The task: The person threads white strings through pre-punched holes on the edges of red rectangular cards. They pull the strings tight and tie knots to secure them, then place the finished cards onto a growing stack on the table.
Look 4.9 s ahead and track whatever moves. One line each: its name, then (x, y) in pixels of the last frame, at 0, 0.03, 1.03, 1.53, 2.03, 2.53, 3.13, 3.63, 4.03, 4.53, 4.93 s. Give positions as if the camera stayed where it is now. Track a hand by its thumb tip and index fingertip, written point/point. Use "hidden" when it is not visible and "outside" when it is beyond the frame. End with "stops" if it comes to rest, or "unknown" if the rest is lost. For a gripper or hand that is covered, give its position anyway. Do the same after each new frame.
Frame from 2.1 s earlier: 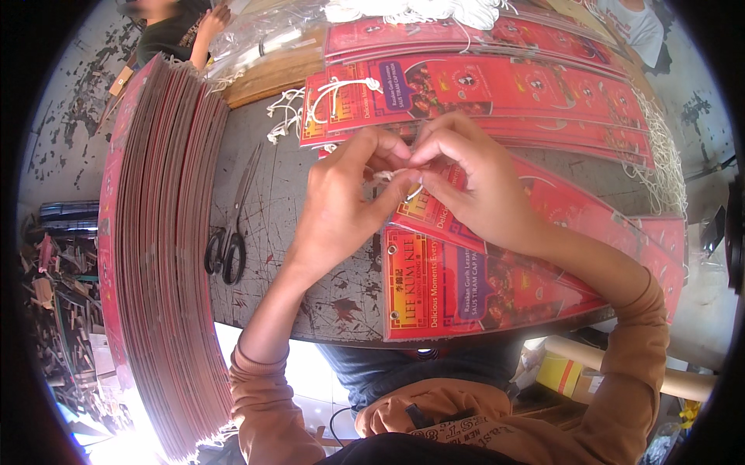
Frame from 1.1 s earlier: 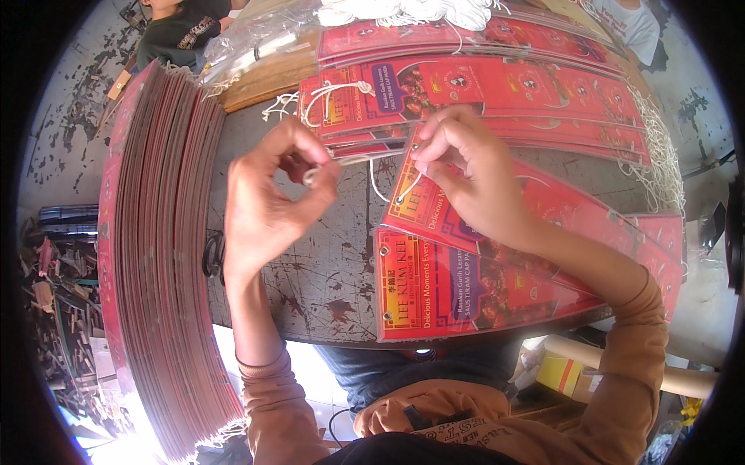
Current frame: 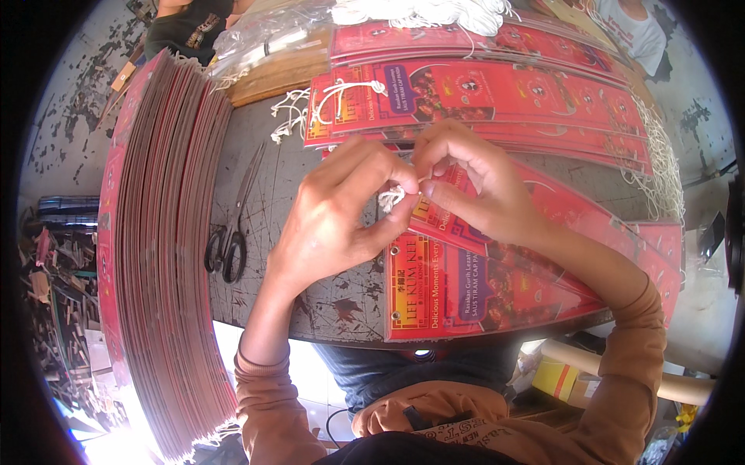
red printed card: (552, 214) (551, 214) (554, 215) (553, 216) (554, 216) (552, 221) (550, 230) (545, 217) (553, 197) (487, 99) (487, 99)
white string: (396, 195) (395, 197) (402, 199) (405, 202) (409, 199) (383, 160) (383, 160) (404, 152) (394, 160) (313, 92) (313, 92)
left hand: (403, 196)/(402, 187) (403, 196)/(403, 188) (399, 198)/(404, 198) (410, 200)/(413, 194) (401, 201)/(405, 199) (324, 125)/(303, 86) (278, 109)/(278, 100) (421, 181)/(407, 176) (395, 159)/(403, 159) (294, 109)/(287, 101) (279, 113)/(280, 106)
right hand: (426, 189)/(424, 181) (425, 190)/(424, 181) (424, 187)/(435, 179) (428, 191)/(430, 177) (432, 173)/(437, 160) (432, 157)/(439, 132) (513, 120)/(505, 108) (612, 238)/(620, 222) (630, 199)/(638, 198) (511, 97)/(515, 83) (450, 196)/(455, 188)

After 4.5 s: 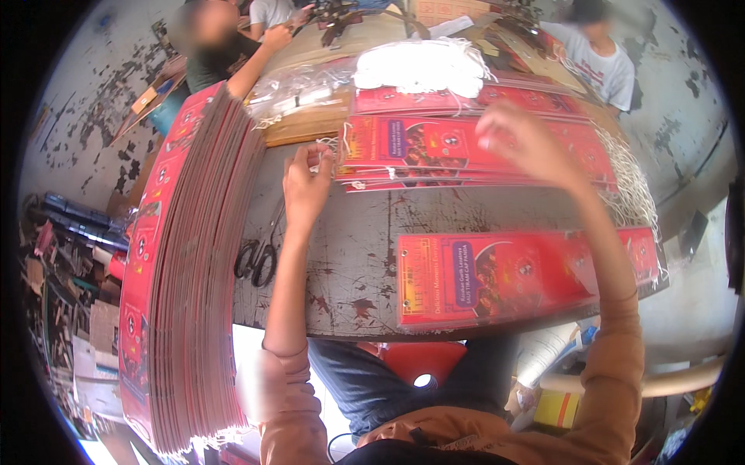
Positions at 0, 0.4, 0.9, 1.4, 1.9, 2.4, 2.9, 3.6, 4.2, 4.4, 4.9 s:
red printed card: (524, 274) (524, 274) (524, 274) (524, 274) (524, 274) (524, 274) (518, 273) (521, 256) (523, 256) (523, 256) (526, 266)
left hand: (327, 151)/(321, 145) (314, 154)/(315, 148) (505, 421)/(573, 359) (542, 429)/(541, 431) (527, 460)/(544, 441) (388, 193)/(368, 206) (411, 190)/(406, 220) (424, 215)/(415, 230) (419, 211)/(409, 226) (418, 213)/(409, 226) (410, 219)/(412, 222)
right hand: (486, 142)/(490, 132) (446, 219)/(449, 214) (444, 218)/(447, 215) (444, 215)/(446, 213) (445, 214)/(447, 212) (443, 215)/(448, 212) (447, 258)/(461, 232) (521, 181)/(529, 172) (601, 203)/(602, 199) (605, 198)/(605, 197) (469, 222)/(466, 214)

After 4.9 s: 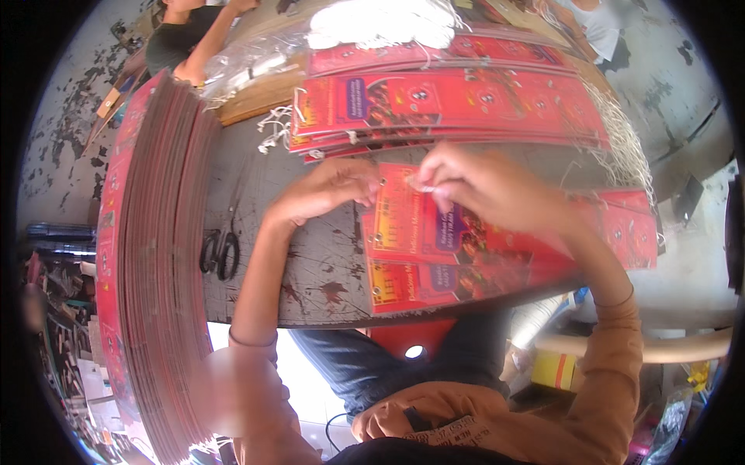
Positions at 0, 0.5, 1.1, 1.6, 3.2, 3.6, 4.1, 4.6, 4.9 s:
red printed card: (512, 235) (508, 212) (496, 194) (496, 193) (499, 192) (500, 193) (498, 193) (502, 199) (503, 200)
white string: (428, 188) (391, 185) (393, 195) (389, 200) hidden (387, 204) (382, 207) (394, 200) (487, 166)
left hand: (375, 188)/(379, 191) (380, 174)/(387, 177) (370, 170)/(389, 166) (375, 199)/(392, 185) (377, 216)/(395, 184) (376, 214)/(396, 182) (372, 206)/(394, 181) (364, 213)/(394, 179) (368, 212)/(393, 172)
right hand: (442, 187)/(437, 177) (398, 182)/(389, 178) (402, 188)/(388, 175) (407, 202)/(390, 187) unknown

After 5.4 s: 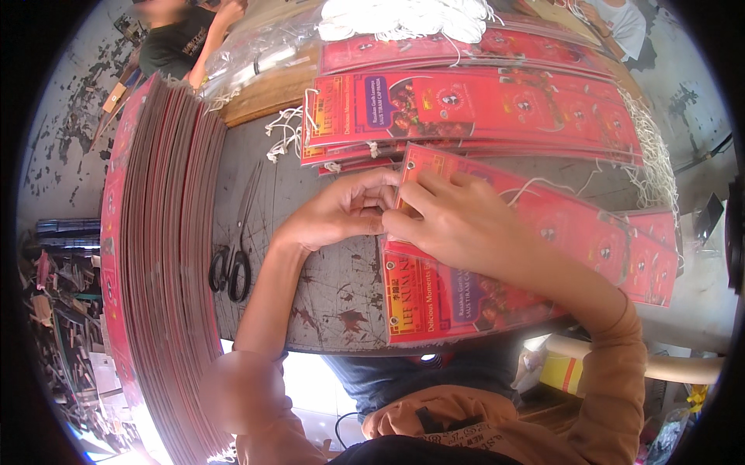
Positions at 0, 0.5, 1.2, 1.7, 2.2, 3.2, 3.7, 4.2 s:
white string: (524, 186) (388, 222) (405, 223) (443, 187) (448, 173) (433, 218) (432, 220) (426, 228)
left hand: (389, 230)/(413, 182) (331, 207)/(359, 196) (268, 126)/(272, 129) (370, 187)/(369, 133) (352, 215)/(385, 142) (378, 177)/(391, 170) (400, 169)/(413, 156) (401, 174)/(409, 171)
right hand: (411, 228)/(417, 224) (408, 248)/(426, 218) (495, 181)/(492, 201) (564, 65)/(567, 94) (557, 35)/(524, 20) (428, 157)/(430, 152) (434, 160)/(435, 156) (434, 176)/(428, 164)

